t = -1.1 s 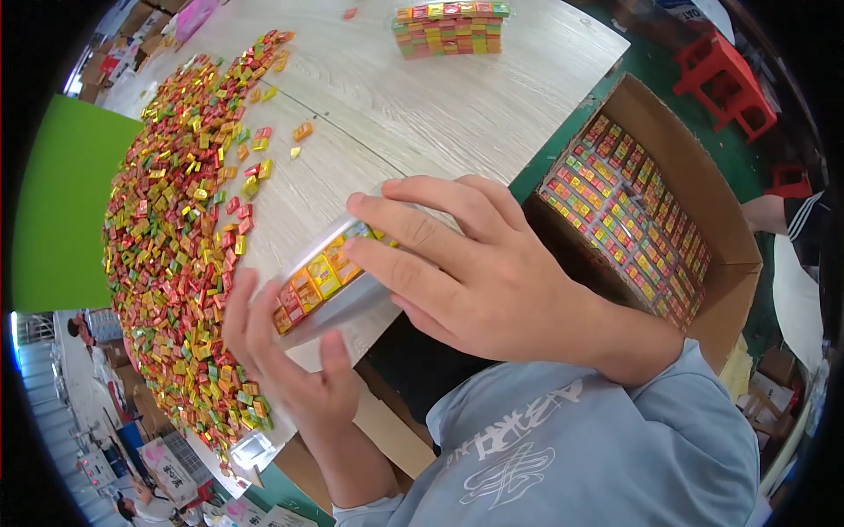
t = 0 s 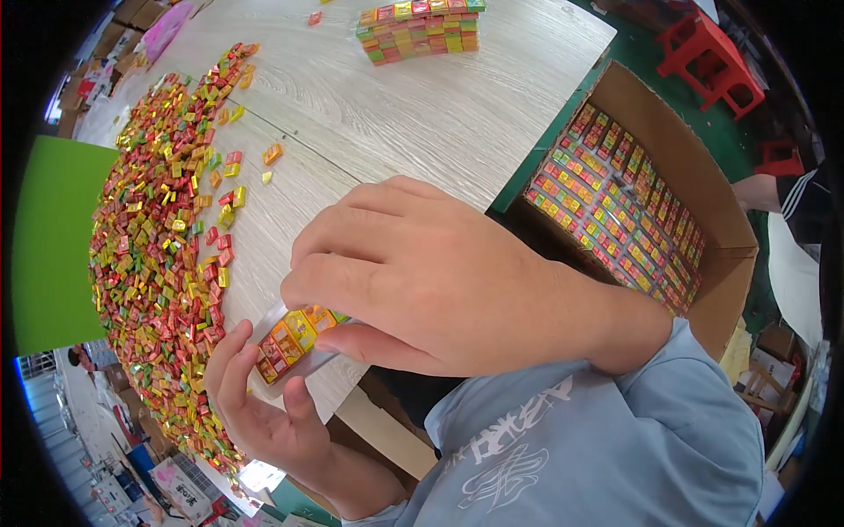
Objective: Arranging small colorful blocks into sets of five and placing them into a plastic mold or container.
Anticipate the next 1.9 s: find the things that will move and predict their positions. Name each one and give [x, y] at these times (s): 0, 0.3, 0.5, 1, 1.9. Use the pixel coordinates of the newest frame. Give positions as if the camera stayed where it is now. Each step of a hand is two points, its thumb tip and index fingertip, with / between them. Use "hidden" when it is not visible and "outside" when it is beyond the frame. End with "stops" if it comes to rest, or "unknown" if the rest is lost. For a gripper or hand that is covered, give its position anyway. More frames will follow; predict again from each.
clear plastic tray filled with colorful blocks: [320, 320] [315, 323] [301, 333] [278, 301] [428, 6]
left hand: [295, 375]/[242, 342] [310, 370]/[243, 339] [309, 371]/[230, 336] [294, 385]/[184, 332] [264, 367]/[239, 341]
right hand: [331, 341]/[321, 296] [333, 349]/[318, 298] [326, 351]/[308, 306] [354, 268]/[324, 253] [462, 16]/outside

